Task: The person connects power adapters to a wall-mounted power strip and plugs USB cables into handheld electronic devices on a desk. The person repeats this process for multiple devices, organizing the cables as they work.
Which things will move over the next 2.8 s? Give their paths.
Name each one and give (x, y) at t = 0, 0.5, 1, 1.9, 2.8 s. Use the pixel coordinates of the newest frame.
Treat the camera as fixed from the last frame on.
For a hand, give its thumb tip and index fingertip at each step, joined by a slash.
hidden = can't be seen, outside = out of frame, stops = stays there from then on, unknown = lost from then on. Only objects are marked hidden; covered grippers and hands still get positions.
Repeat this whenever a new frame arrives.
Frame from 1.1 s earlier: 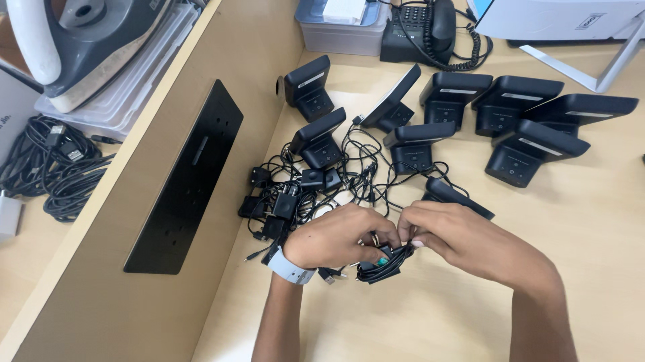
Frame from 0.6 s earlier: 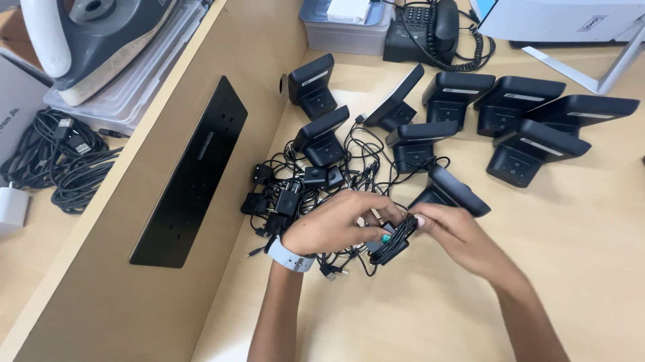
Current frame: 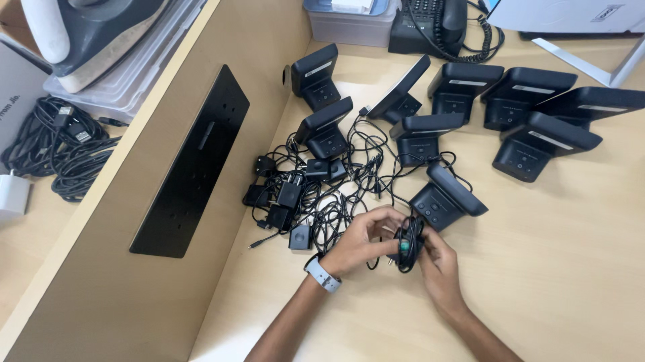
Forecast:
black power adapter with coiled cable: (406, 245) (400, 275) (403, 278) (391, 235) (383, 222)
left hand: (401, 246)/(405, 226) (392, 276)/(401, 257) (392, 283)/(407, 261) (389, 237)/(383, 218) (380, 225)/(367, 215)
right hand: (415, 241)/(411, 226) (421, 237)/(406, 238) (416, 238)/(404, 240) (396, 259)/(396, 241) (394, 250)/(395, 240)

